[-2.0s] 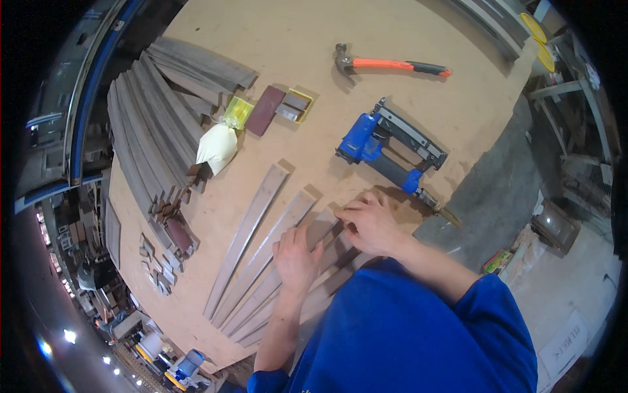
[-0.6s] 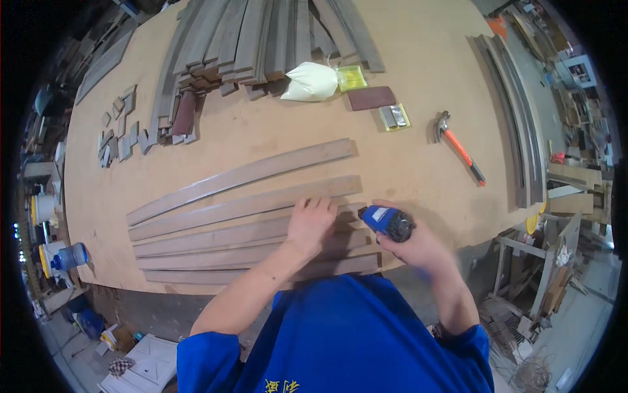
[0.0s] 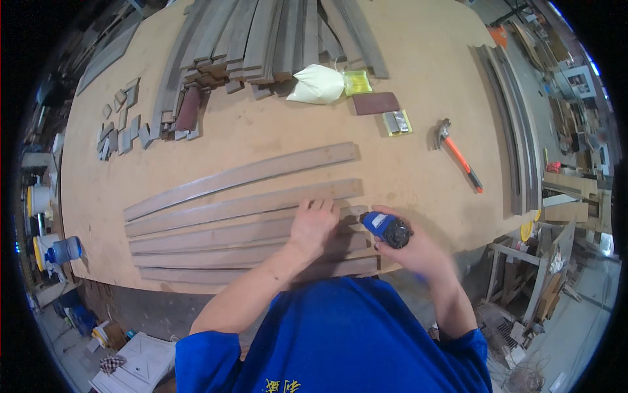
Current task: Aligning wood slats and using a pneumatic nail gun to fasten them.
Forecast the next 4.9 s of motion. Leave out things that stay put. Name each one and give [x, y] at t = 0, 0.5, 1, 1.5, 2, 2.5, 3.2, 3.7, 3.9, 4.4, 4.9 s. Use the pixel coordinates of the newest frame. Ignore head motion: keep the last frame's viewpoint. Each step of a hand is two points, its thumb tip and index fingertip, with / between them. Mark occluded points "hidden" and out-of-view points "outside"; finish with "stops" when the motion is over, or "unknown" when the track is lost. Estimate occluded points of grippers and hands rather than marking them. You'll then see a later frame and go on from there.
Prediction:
blue pneumatic nail gun: [387, 228] [387, 233] [367, 224] [368, 231] [365, 231] [424, 197] [424, 198] [424, 198] [424, 198] [424, 198] [421, 184]
curved wood slat: [249, 255] [249, 255] [249, 255] [249, 255] [249, 255] [249, 255] [240, 248] [242, 245] [244, 246] [248, 244] [251, 245]
left hand: [330, 230]/[330, 215] [331, 230]/[330, 214] [334, 228]/[331, 213] [333, 221]/[332, 214] [331, 221]/[332, 214] [319, 237]/[324, 211] [322, 256]/[327, 234] [326, 250]/[332, 228] [330, 251]/[335, 229] [330, 249]/[335, 228] [337, 249]/[340, 226]
right hand: [378, 245]/[377, 210] [380, 250]/[378, 215] [359, 243]/[356, 207] [359, 251]/[356, 213] [357, 250]/[357, 216] [408, 209]/[424, 181] [356, 255]/[359, 243] [361, 250]/[365, 238] [362, 251]/[366, 241] [367, 251]/[369, 242] [422, 200]/[442, 170]

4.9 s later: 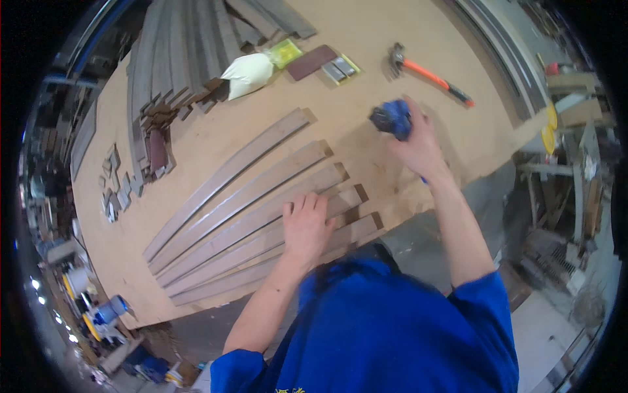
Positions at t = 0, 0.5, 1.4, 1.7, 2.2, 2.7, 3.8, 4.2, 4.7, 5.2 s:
blue pneumatic nail gun: [394, 121] [385, 197] [388, 203] [388, 205] [361, 208] [361, 204] [419, 143] stops
left hand: [331, 220]/[324, 196] [335, 222]/[329, 199] [336, 221]/[330, 201] [337, 220]/[331, 199] [338, 220]/[330, 197] [337, 216]/[330, 204] [311, 217]/[303, 199] [259, 150]/[253, 140] [287, 144]/[277, 124] [285, 148]/[276, 129]
right hand: [401, 137]/[409, 97] [378, 221]/[368, 186] [379, 226]/[370, 192] [380, 227]/[370, 192] [354, 233]/[345, 196] [353, 231]/[345, 192] [390, 178]/[391, 146] [384, 189]/[386, 175] [381, 186]/[382, 178] [384, 189]/[385, 182]

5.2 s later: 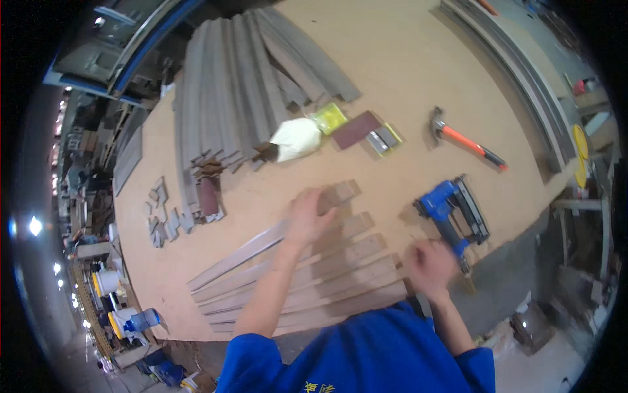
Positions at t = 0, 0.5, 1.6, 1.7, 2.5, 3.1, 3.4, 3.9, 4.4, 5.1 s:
blue pneumatic nail gun: [452, 214] [452, 214] [452, 214] [452, 214] [452, 214] [460, 284] [427, 300] [424, 304] [425, 306] [408, 309]
curved wood slat: [311, 314] [310, 311] [301, 303] [302, 303] [303, 305] [314, 304] stops
left hand: [331, 209]/[323, 190] [377, 303]/[377, 284] [371, 299]/[370, 282] [371, 300]/[370, 283] [373, 299]/[372, 282] [381, 299]/[379, 281] stops
right hand: [418, 253]/[419, 247] [415, 276]/[415, 261] [399, 294]/[400, 276] [401, 300]/[406, 282] [438, 233]/[448, 210] [452, 306]/[455, 264] [417, 318]/[417, 286] [413, 323]/[415, 289] [414, 324]/[417, 289] [397, 331]/[397, 294]

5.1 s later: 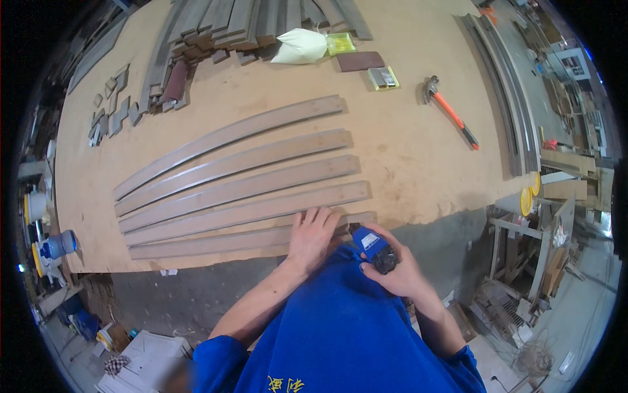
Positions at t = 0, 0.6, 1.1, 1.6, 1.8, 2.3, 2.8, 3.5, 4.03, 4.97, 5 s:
blue pneumatic nail gun: [374, 248] [371, 251] [371, 253] [430, 159] stops
curved wood slat: [223, 135] [223, 135] [223, 135] [223, 135] [223, 135] [223, 135] [223, 135] [223, 135] [223, 135] [247, 202] [247, 204]
curved wood slat: [228, 166] [228, 166] [228, 166] [228, 166] [228, 166] [228, 166] [228, 166] [228, 166] [228, 166] [242, 218] [242, 220]
curved wood slat: [235, 190] [235, 190] [235, 190] [235, 190] [235, 190] [235, 190] [235, 190] [235, 190] [235, 190] [237, 232] [238, 234]
curved wood slat: [244, 213] [244, 213] [244, 213] [244, 213] [244, 213] [244, 213] [244, 213] [244, 213] [244, 213] [233, 248] [233, 250]
curved wood slat: [250, 240] [250, 240] [250, 238] [256, 238] [257, 239] [258, 241] [247, 242] [238, 237] [229, 228] [229, 260] [230, 261]
left hand: [337, 242]/[338, 216] [337, 241]/[340, 217] [339, 241]/[338, 216] [317, 243]/[315, 217] [283, 246]/[274, 221] [274, 243]/[274, 233] [290, 233]/[283, 227] [160, 250]/[146, 251] [233, 258]/[239, 252] [283, 273]/[289, 261] [283, 275]/[290, 263]
right hand: [363, 268]/[367, 227] [364, 269]/[365, 226] [363, 271]/[367, 229] [413, 179]/[427, 145] [374, 221]/[377, 199] [372, 226]/[374, 215] [377, 216]/[378, 203] [385, 207]/[387, 190] [335, 161]/[338, 138] [306, 249]/[311, 220] [308, 255]/[312, 229]

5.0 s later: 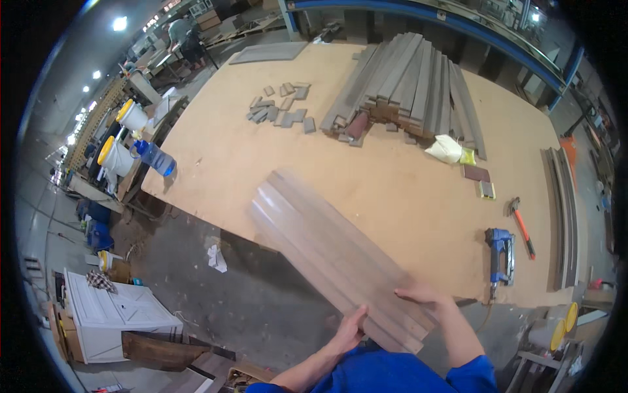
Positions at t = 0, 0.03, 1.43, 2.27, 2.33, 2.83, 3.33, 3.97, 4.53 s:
curved wood slat: [358, 243] [358, 244] [406, 245] [358, 237] [356, 236] [350, 254] [368, 271] [320, 242] [325, 228]
curved wood slat: [349, 252] [349, 253] [398, 239] [358, 228] [356, 227] [347, 235] [350, 238] [325, 229] [328, 214]
curved wood slat: [339, 260] [339, 262] [366, 242] [355, 218] [352, 216] [342, 220] [343, 224] [327, 218] [330, 202]
curved wood slat: [331, 269] [330, 271] [363, 237] [352, 205] [348, 203] [331, 203] [331, 203] [321, 199] [324, 184]
curved wood slat: [321, 277] [320, 278] [354, 228] [354, 194] [351, 192] [340, 194] [340, 194] [340, 194] [340, 181]
left hand: [363, 306]/[368, 302] [362, 308]/[367, 304] [335, 276]/[331, 272] [309, 197]/[305, 185] [311, 191]/[311, 172] [296, 239]/[310, 227] [283, 241]/[294, 229] [255, 238]/[265, 228] [279, 222]/[282, 195]
right hand: [394, 292]/[403, 276] [393, 298]/[400, 283] [325, 293]/[327, 289] [288, 219]/[285, 223] [288, 218]/[285, 225] [288, 245]/[286, 246] [317, 263]/[319, 264] [333, 219]/[343, 209] [340, 194]/[353, 174]

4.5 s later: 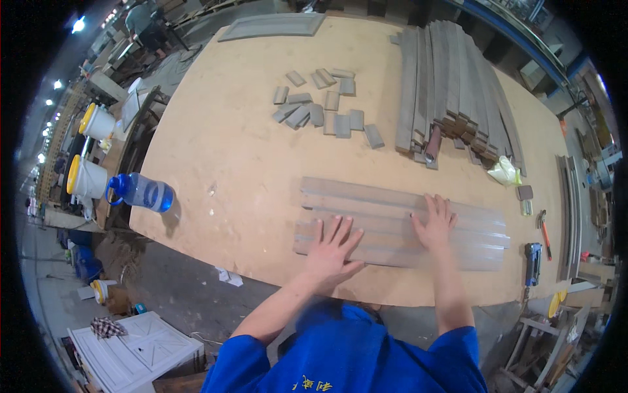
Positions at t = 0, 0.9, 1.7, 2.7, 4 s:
curved wood slat: [404, 258] [419, 276] [428, 276] [421, 287] [421, 287]
curved wood slat: [404, 242] [422, 261] [430, 262] [423, 273] [423, 273]
curved wood slat: [404, 227] [425, 248] [433, 250] [424, 259] [424, 259]
curved wood slat: [404, 211] [429, 235] [436, 237] [425, 247] [425, 247]
curved wood slat: [404, 197] [426, 220] [435, 221] [426, 233] [426, 233]
left hand: [361, 264]/[361, 231] [310, 217]/[299, 190] unknown
right hand: [414, 218]/[428, 196] [495, 250]/[507, 243] [475, 257]/[488, 238] [476, 253]/[488, 239] [462, 251]/[468, 241]

